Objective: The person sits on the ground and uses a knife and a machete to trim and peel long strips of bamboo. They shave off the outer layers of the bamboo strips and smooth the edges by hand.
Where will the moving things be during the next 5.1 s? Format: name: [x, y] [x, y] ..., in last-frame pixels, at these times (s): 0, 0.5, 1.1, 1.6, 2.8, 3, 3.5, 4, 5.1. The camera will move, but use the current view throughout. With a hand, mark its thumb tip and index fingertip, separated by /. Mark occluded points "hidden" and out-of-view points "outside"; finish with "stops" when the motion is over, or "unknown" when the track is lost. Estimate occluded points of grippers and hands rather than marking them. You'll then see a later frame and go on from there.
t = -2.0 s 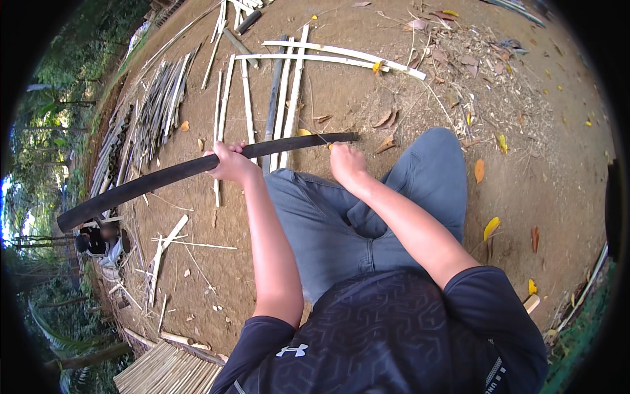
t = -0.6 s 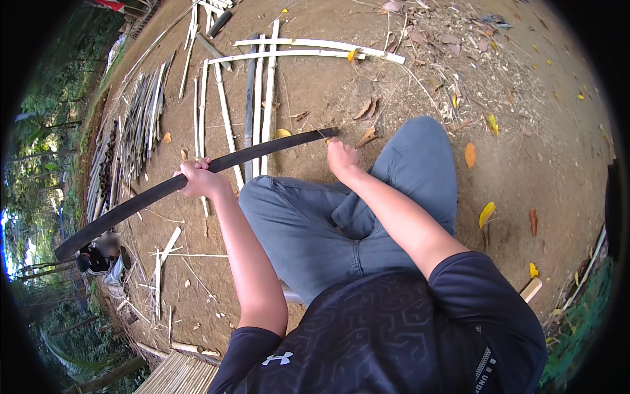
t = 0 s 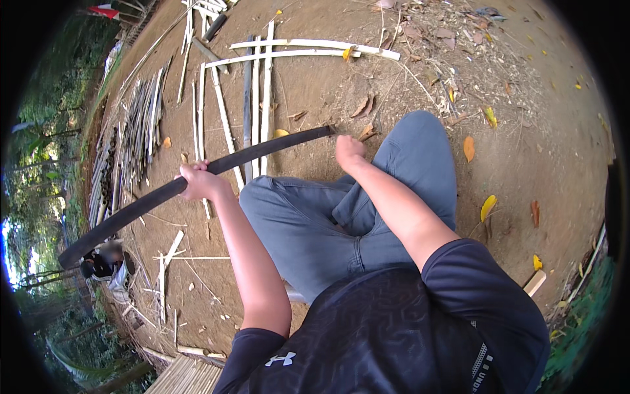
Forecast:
long bamboo strip with dark outer skin: [181, 184] [180, 196] [178, 188] [180, 197] [181, 196] [180, 196] [176, 192] [181, 181] [182, 182]
knife with yellow handle: [336, 136] [317, 137] [337, 131] [342, 142] [332, 135] [335, 134] [283, 151] [276, 152] [290, 146]
left hand: [188, 163]/[188, 174] [187, 173]/[188, 182] [189, 170]/[188, 180] [188, 177]/[189, 186] [185, 179]/[187, 185] [186, 177]/[187, 184] [192, 168]/[187, 177] [197, 155]/[196, 166] [193, 157]/[192, 167]
right hand: [340, 147]/[339, 147] [337, 145]/[337, 145] [336, 143]/[336, 140] [346, 148]/[345, 151] [341, 142]/[339, 144] [338, 142]/[340, 141] [298, 164]/[304, 158] [292, 167]/[298, 160] [306, 154]/[308, 151]

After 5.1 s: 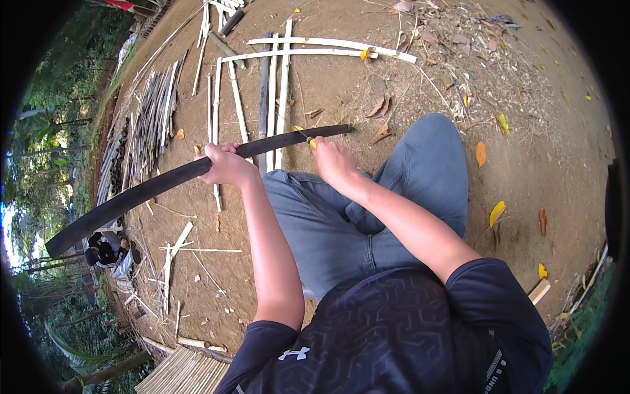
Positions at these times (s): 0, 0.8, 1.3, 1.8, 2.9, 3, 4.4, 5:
long bamboo strip with dark outer skin: [199, 166] [195, 179] [195, 176] [195, 162] [194, 128] [190, 114] [148, 75] [153, 79]
knife with yellow handle: [308, 139] [319, 138] [341, 135] [360, 135] [360, 125] [362, 123] [277, 96] [297, 102]
left hand: [212, 143]/[211, 152] [206, 156]/[205, 161] [206, 155]/[205, 162] [206, 144]/[206, 150] [247, 107]/[237, 108] [249, 94]/[240, 97] [160, 52]/[177, 58] [163, 52]/[180, 55]
right hand: [324, 148]/[326, 145] [331, 149]/[329, 146] [346, 146]/[344, 146] [361, 146]/[359, 147] [360, 141]/[362, 144] [361, 140]/[363, 143] [289, 110]/[302, 120] [307, 115]/[318, 124]

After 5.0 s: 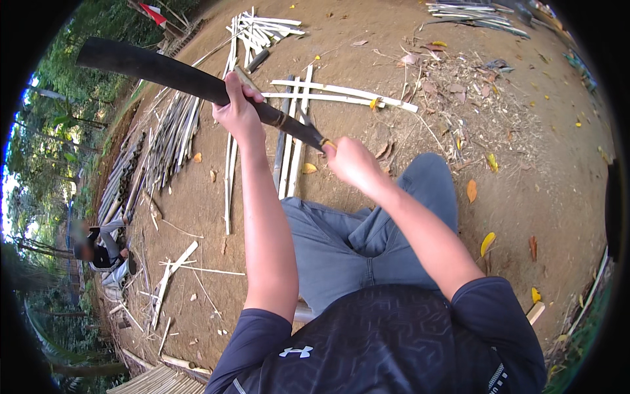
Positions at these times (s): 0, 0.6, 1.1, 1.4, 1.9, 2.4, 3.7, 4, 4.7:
long bamboo strip with dark outer skin: [217, 92] [226, 82] [220, 89] [218, 90] [204, 108] [211, 111] [210, 175] [215, 186] [213, 189]
knife with yellow handle: [319, 136] [315, 125] [310, 130] [311, 131] [342, 160] [330, 151] [321, 169] [322, 173] [301, 172]
left hand: [230, 72]/[240, 79] [241, 65]/[251, 76] [232, 69]/[241, 78] [227, 76]/[237, 82] [212, 90]/[223, 96] [221, 99]/[218, 103] [232, 160]/[228, 151] [232, 169]/[229, 161] [226, 172]/[226, 163]
right hand: [326, 147]/[333, 156] [329, 144]/[337, 156] [325, 147]/[333, 160] [323, 152]/[332, 164] [347, 166]/[356, 172] [337, 158]/[346, 162] [332, 176]/[337, 174] [331, 179]/[337, 177] [313, 179]/[320, 179]

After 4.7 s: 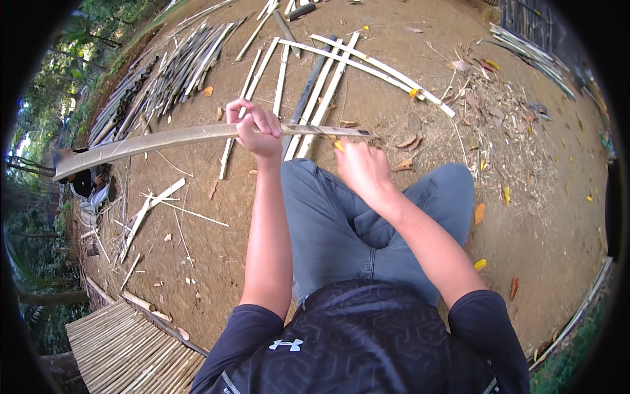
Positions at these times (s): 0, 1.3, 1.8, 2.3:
long bamboo strip with dark outer skin: [226, 131] [227, 123] [228, 109] [241, 88]
knife with yellow handle: [330, 139] [351, 143] [361, 140] [368, 141]
left hand: [248, 115]/[252, 105] [245, 111]/[249, 99] [247, 96]/[253, 84] [263, 76]/[272, 63]
right hand: [341, 150]/[347, 152] [361, 151]/[365, 154] [373, 149]/[377, 149] [375, 148]/[378, 147]

